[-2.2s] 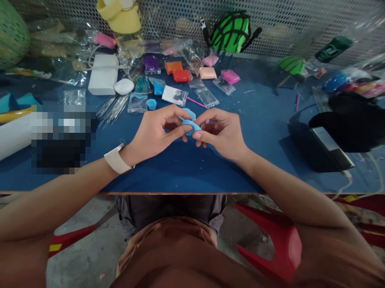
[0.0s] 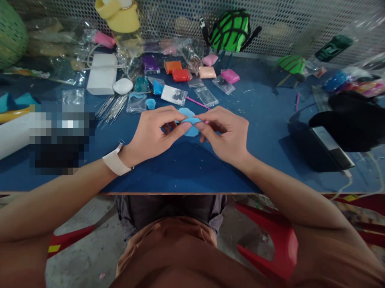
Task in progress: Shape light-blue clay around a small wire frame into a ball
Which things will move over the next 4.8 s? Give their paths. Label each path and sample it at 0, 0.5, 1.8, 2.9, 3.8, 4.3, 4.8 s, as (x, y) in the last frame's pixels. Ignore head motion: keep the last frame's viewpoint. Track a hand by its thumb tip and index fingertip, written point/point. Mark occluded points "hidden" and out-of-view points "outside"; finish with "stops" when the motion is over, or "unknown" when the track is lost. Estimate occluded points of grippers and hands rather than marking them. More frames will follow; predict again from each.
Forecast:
left hand: (196, 125)/(191, 127) (193, 125)/(193, 126) (197, 129)/(193, 126) (196, 128)/(193, 127) (199, 132)/(193, 125) (198, 128)/(182, 135) (200, 129)/(181, 137)
right hand: (194, 124)/(190, 122) (188, 132)/(190, 124) (185, 133)/(192, 120) (183, 132)/(194, 134) (186, 132)/(192, 130) (187, 128)/(194, 129) (187, 128)/(193, 127)

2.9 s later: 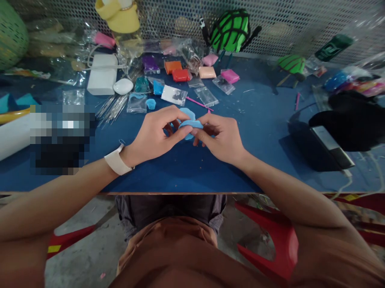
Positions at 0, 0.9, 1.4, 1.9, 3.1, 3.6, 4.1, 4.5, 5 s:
flattened piece of light-blue clay: (192, 125) (196, 119) (195, 119) (195, 120) (192, 123) (190, 118) (193, 112) (190, 126) (195, 118)
left hand: (196, 127)/(193, 127) (200, 132)/(193, 125) (198, 128)/(183, 135) (200, 129)/(182, 137) (197, 125)/(180, 135) (201, 131)/(188, 129) (198, 124)/(186, 127) (186, 124)/(178, 129) (169, 127)/(167, 117)
right hand: (184, 132)/(194, 134) (186, 131)/(193, 130) (188, 128)/(194, 128) (187, 128)/(193, 127) (192, 125)/(192, 119) (190, 127)/(195, 117) (193, 123)/(197, 113) (192, 122)/(195, 123) (202, 110)/(203, 110)

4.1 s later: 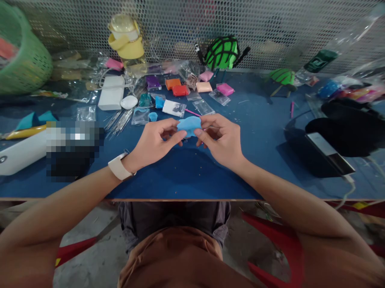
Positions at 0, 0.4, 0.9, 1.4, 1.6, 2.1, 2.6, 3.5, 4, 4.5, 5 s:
flattened piece of light-blue clay: (189, 124) (188, 136) (192, 129) (194, 129) (192, 132) (188, 135) stops
left hand: (194, 134)/(184, 137) (184, 135)/(177, 138) (170, 137)/(168, 128) (177, 142)/(170, 136) (174, 139)/(170, 135) (176, 143)/(185, 122) (181, 144)/(188, 121) (183, 142)/(190, 122) (184, 140)/(190, 123) (183, 140)/(190, 123) (187, 138)/(189, 123)
right hand: (190, 134)/(194, 124) (189, 132)/(193, 133) (197, 122)/(200, 121) (197, 120)/(198, 118) (193, 127)/(195, 121) (189, 135)/(191, 134) (188, 136)/(189, 135) (186, 139)/(188, 133) stops

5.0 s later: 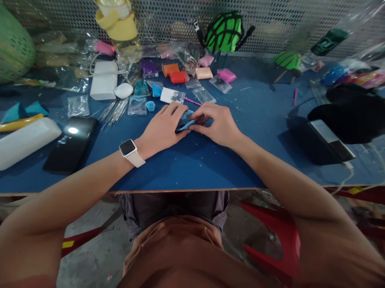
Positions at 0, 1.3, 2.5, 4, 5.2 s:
left hand: (186, 129)/(189, 113) (181, 118)/(179, 121) (180, 126)/(180, 123) (180, 127)/(190, 119) (183, 127)/(188, 109)
right hand: (185, 128)/(189, 124) (190, 121)/(191, 120) (189, 122)/(187, 117) (196, 122)/(195, 125) (189, 126)/(197, 126)

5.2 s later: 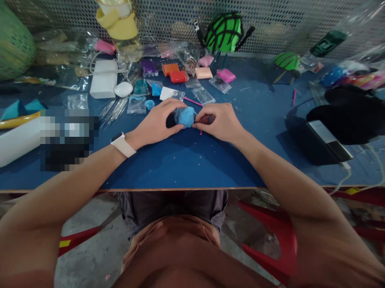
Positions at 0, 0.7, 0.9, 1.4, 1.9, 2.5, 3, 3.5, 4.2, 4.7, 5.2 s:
wire frame dome covered in light-blue clay: (185, 118) (186, 114) (185, 116) (190, 126) (187, 125) (188, 126) (190, 124) (189, 121) (187, 109) (190, 111) (191, 110)
left hand: (182, 125)/(188, 107) (185, 114)/(189, 105) (187, 122)/(191, 110) (182, 120)/(193, 120) (180, 117)/(189, 115) (182, 117)/(191, 113) (185, 116)/(196, 110) (187, 110)/(195, 109) (180, 101)/(187, 114) (185, 100)/(177, 120) unknown
right hand: (188, 125)/(196, 125) (194, 116)/(192, 117) (191, 118)/(191, 120) (188, 121)/(193, 118) (190, 123)/(191, 113) (191, 119)/(191, 115) (195, 115)/(193, 114) (191, 115)/(188, 116) (187, 120)/(190, 98) (188, 119)/(189, 102) (190, 118)/(189, 103)

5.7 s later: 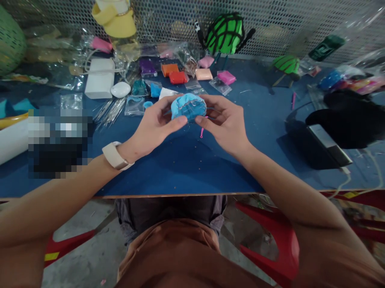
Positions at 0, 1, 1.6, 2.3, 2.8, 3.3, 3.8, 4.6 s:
wire frame dome covered in light-blue clay: (189, 108) (177, 112) (184, 108) (196, 112) (193, 107) (204, 117) (205, 118) (194, 109)
left hand: (188, 118)/(188, 102) (186, 119)/(177, 105) (197, 125)/(186, 106) (204, 135)/(198, 106) (193, 132)/(193, 105) (197, 142)/(197, 107) (197, 143)/(201, 105) (187, 120)/(191, 108)
right hand: (193, 121)/(193, 99) (181, 133)/(186, 105) (191, 119)/(193, 107) (199, 110)/(196, 106) (197, 112)/(197, 108) (198, 118)/(196, 109) (200, 119)/(195, 107) (204, 106)/(194, 106)

